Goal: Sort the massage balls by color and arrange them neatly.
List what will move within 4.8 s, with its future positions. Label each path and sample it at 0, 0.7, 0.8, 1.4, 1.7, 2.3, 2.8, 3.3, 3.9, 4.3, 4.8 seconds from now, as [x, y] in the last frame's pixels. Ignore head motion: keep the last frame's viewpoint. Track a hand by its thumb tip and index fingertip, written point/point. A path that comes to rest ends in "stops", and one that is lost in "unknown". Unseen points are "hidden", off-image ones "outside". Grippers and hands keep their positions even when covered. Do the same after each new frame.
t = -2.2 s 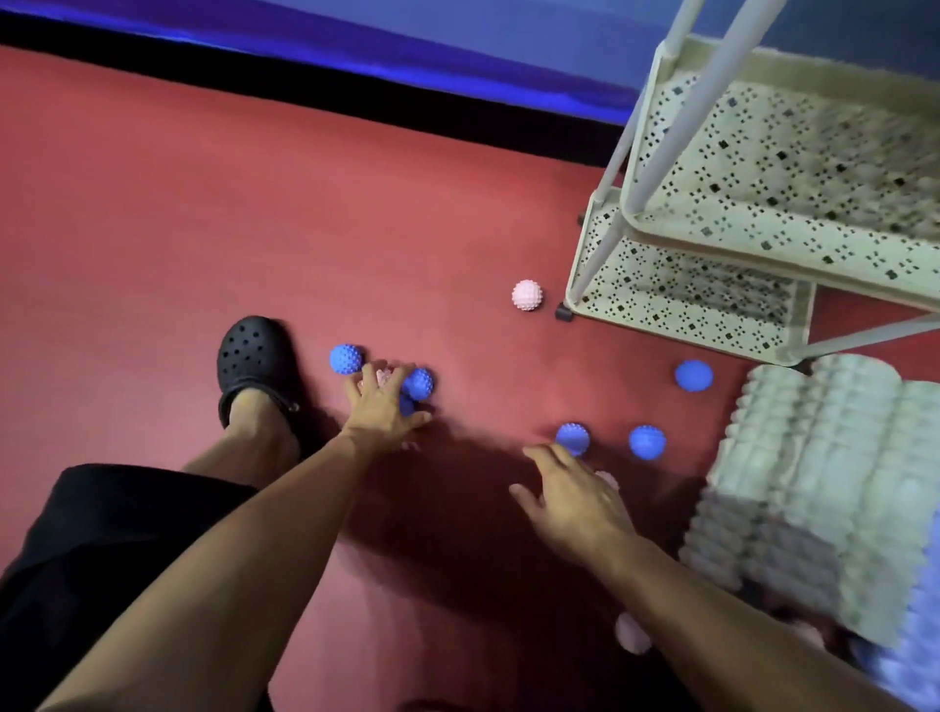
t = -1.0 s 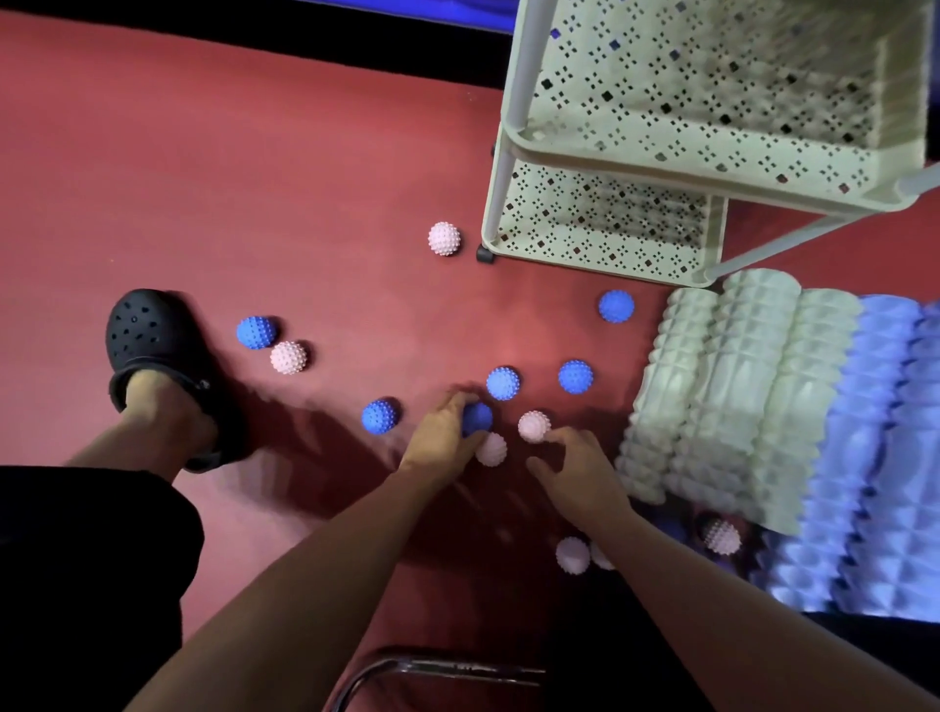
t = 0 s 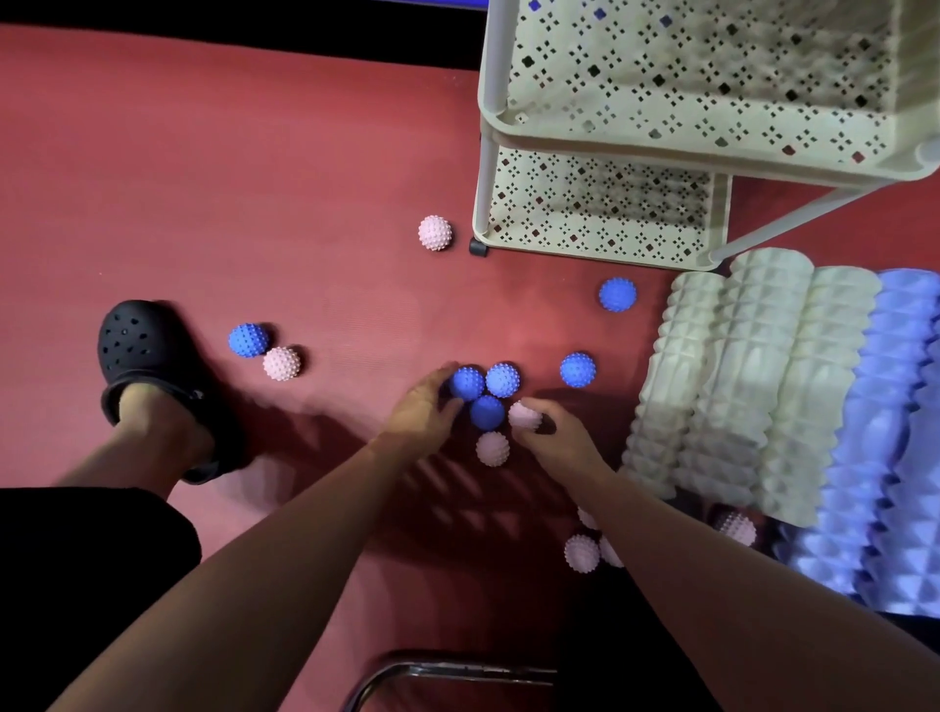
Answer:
blue spiky massage ball: [467, 383] [449, 407] stops
blue spiky massage ball: [248, 341] [255, 336] [268, 337] [458, 367] [467, 381] stops
pink spiky massage ball: [282, 363] [286, 353] [295, 355] [350, 366] [377, 372] [429, 382] stops
blue spiky massage ball: [577, 370] [577, 370] [577, 370] [568, 369] [571, 368] [549, 399] stops
blue spiky massage ball: [617, 294] [617, 294] [617, 294] [617, 294] [617, 294] [617, 294] [605, 321] [590, 406] [525, 447] [551, 446] [551, 446]
pink spiky massage ball: [435, 232] [435, 232] [435, 232] [435, 232] [435, 232] [435, 232] [435, 262] [381, 411] [455, 445] stops
left hand: [459, 405]/[454, 371] [307, 357]/[290, 347] [319, 362]/[303, 351] [427, 383]/[466, 377] [437, 388]/[485, 379] [432, 297]/[433, 269] [432, 274]/[416, 254] [401, 404]/[376, 418] [464, 445]/[442, 442] [507, 516]/[484, 510] [593, 522]/[577, 506]
right hand: [520, 437]/[521, 410] [469, 423]/[470, 392] [473, 422]/[473, 391] [539, 388]/[551, 362] [557, 382]/[557, 359] [580, 309]/[595, 288] [588, 328]/[610, 298] [574, 403]/[599, 399] [534, 452]/[542, 457] [602, 523]/[613, 515] [583, 516]/[590, 500]

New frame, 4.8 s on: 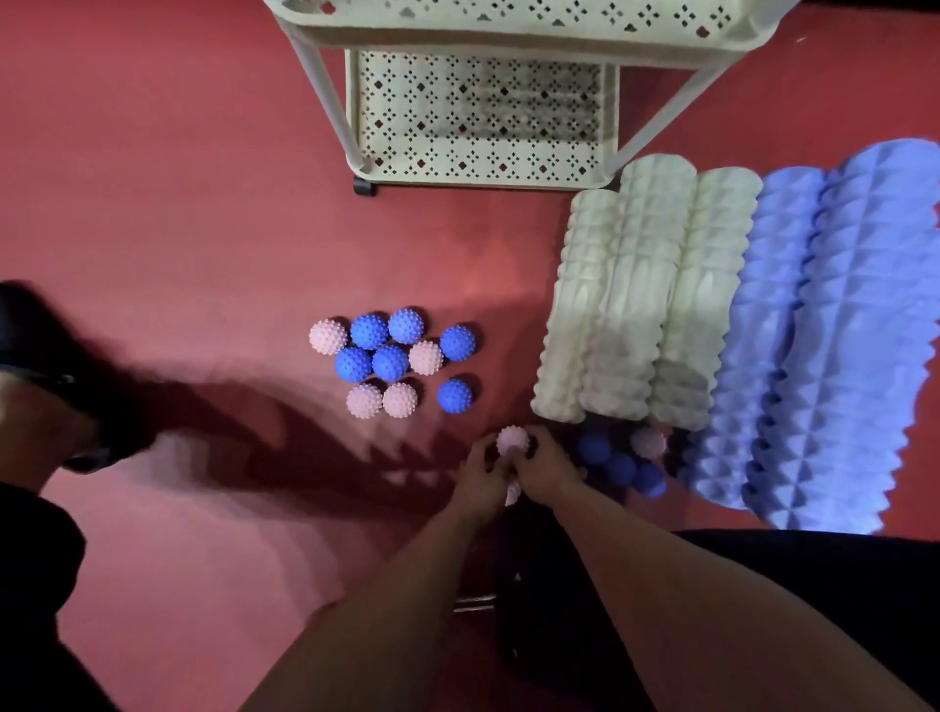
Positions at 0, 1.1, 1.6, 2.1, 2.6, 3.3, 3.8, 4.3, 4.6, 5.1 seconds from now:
bunch of three pink massage balls: [513, 461] [418, 414] stops
bunch of blue and pink massage balls: [626, 461] [626, 461] [626, 461] [626, 461] [623, 463] [623, 464] [562, 433] [423, 326] [391, 299] [393, 279]
left hand: [513, 454]/[501, 442] [408, 432]/[395, 438] [432, 433]/[421, 416] [623, 485]/[597, 448] [593, 466]/[619, 427] [621, 465]/[608, 434] [525, 406]/[557, 404] [440, 328]/[430, 296] [394, 296]/[381, 282] [376, 272]/[353, 274]
right hand: [504, 450]/[513, 435] [439, 410]/[434, 415] [525, 393]/[516, 357] [663, 448]/[664, 448] [627, 483]/[634, 443] [620, 483]/[626, 467] [600, 417]/[574, 406] [411, 286]/[413, 298] [390, 258]/[391, 273] [396, 250]/[406, 269]

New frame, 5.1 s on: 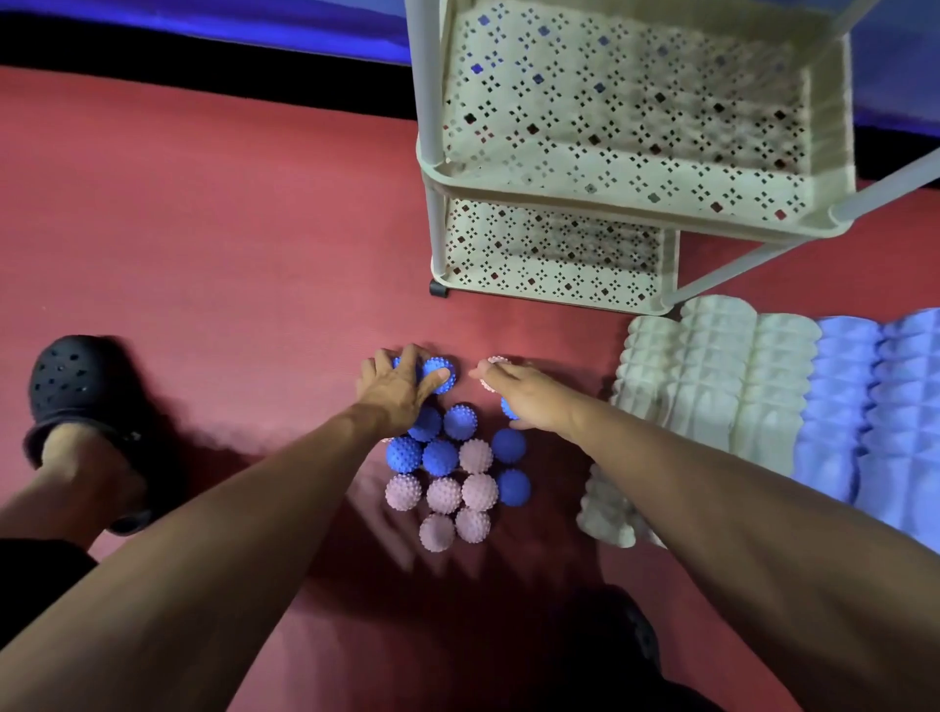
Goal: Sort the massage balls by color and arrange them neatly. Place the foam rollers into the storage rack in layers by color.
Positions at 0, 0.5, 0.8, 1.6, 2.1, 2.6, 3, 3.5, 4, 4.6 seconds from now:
bunch of blue and pink massage balls: [455, 377] [461, 389] [465, 388] [469, 398] stops
left hand: [442, 370]/[417, 367] [443, 390]/[439, 371] [449, 392]/[450, 362] [451, 396]/[445, 366] [436, 377]/[423, 349] [472, 363]/[439, 261] unknown
right hand: [470, 357]/[469, 370] [478, 390]/[469, 379] [485, 395]/[477, 383] [491, 399]/[479, 392] [529, 388]/[521, 360] [638, 356]/[626, 247] unknown

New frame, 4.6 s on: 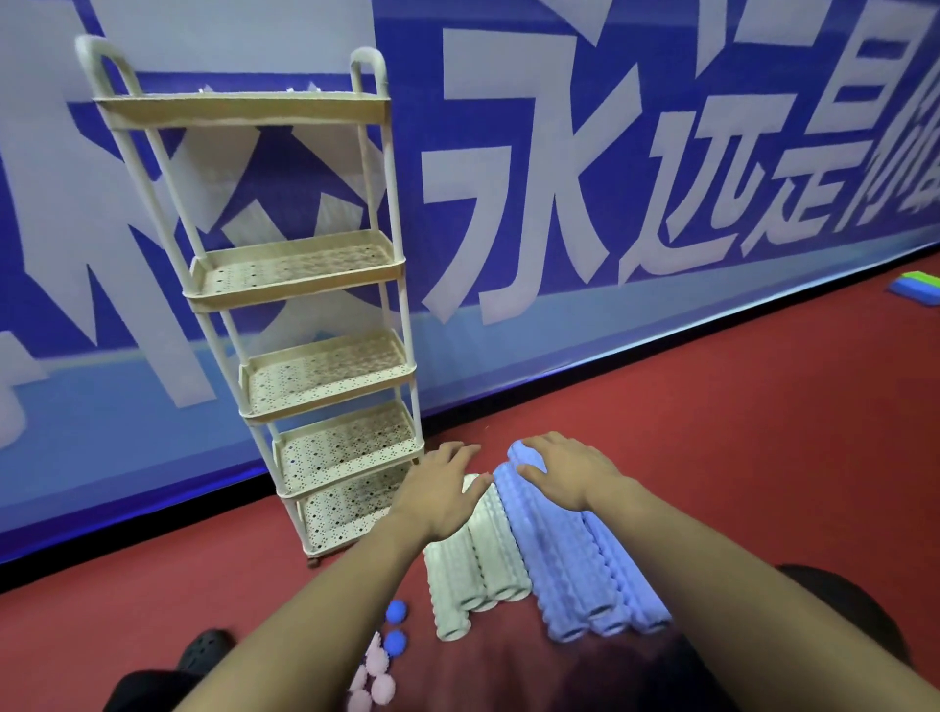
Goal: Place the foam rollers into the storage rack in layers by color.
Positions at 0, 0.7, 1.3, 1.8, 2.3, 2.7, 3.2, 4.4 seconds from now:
blue foam roller: [566, 537] [566, 537] [542, 532] [488, 496] [402, 523] [394, 523] [386, 530] [362, 508]
left hand: [487, 473]/[476, 445] [550, 514]/[533, 516] [567, 549]/[536, 548] [441, 547]/[430, 507] [354, 561]/[342, 503] [346, 508]/[310, 548] [382, 501]/[397, 519] [365, 508]/[357, 516]
right hand: [522, 465]/[523, 438] [578, 529]/[584, 520] [560, 518]/[565, 545] [524, 451]/[521, 473] [455, 470]/[459, 489] [437, 479]/[468, 511] [449, 490]/[452, 502] [407, 491]/[423, 502]

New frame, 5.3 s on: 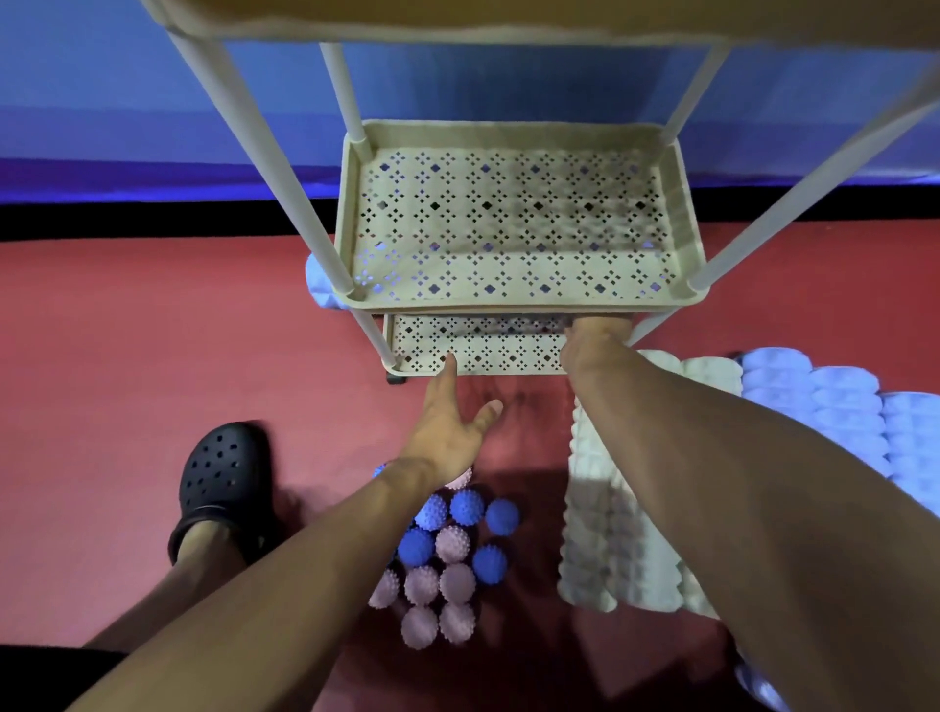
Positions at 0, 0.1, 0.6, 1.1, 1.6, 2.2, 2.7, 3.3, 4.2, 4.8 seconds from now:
blue foam roller: [477, 286] [492, 293] [498, 311] stops
blue foam roller: [781, 396] [781, 396] [781, 396] [781, 396] [803, 525] [837, 548] outside outside [612, 703] [614, 443]
left hand: [498, 402]/[449, 353] [496, 405]/[449, 356] [537, 444]/[498, 385] [759, 568]/[704, 487] [744, 593]/[691, 517] [805, 618]/[741, 525] outside outside outside/[287, 643] [397, 505]/[349, 427]
right hand: [565, 305]/[603, 290] [575, 299]/[602, 288] [592, 416]/[615, 390] [796, 569]/[844, 554] [769, 613]/[824, 601] [838, 621]/[847, 606] outside outside outside [626, 535]/[700, 467]

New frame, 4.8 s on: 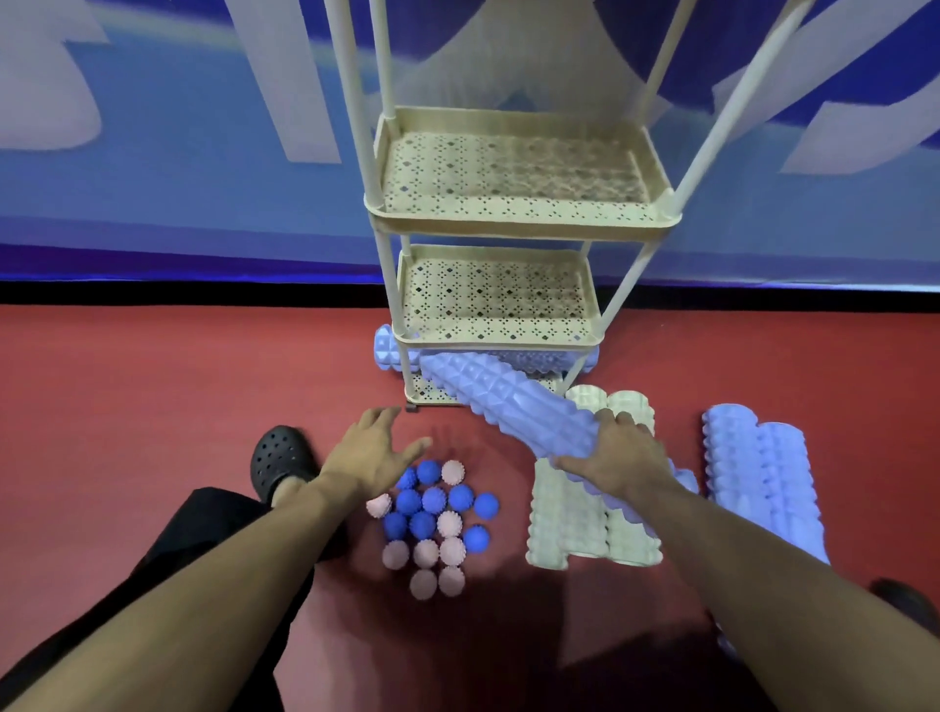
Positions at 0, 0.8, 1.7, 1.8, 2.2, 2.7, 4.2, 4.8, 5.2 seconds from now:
blue foam roller: [551, 421] [469, 367] [457, 350] [453, 347] [436, 347] [446, 354] [491, 354] stops
left hand: [429, 437]/[400, 404] [505, 370]/[505, 386] [518, 363]/[514, 371] [511, 361]/[512, 368] [506, 367]/[498, 372] [523, 360]/[511, 362] [436, 384]/[377, 363] [620, 469]/[592, 450] [701, 522]/[671, 501]
right hand: [552, 459]/[595, 429] [495, 395]/[524, 375] [530, 409]/[552, 376] [527, 406]/[552, 370] [542, 413]/[557, 371] [559, 413]/[567, 392] [564, 411]/[575, 384] [714, 525]/[762, 517] [717, 575]/[775, 574]

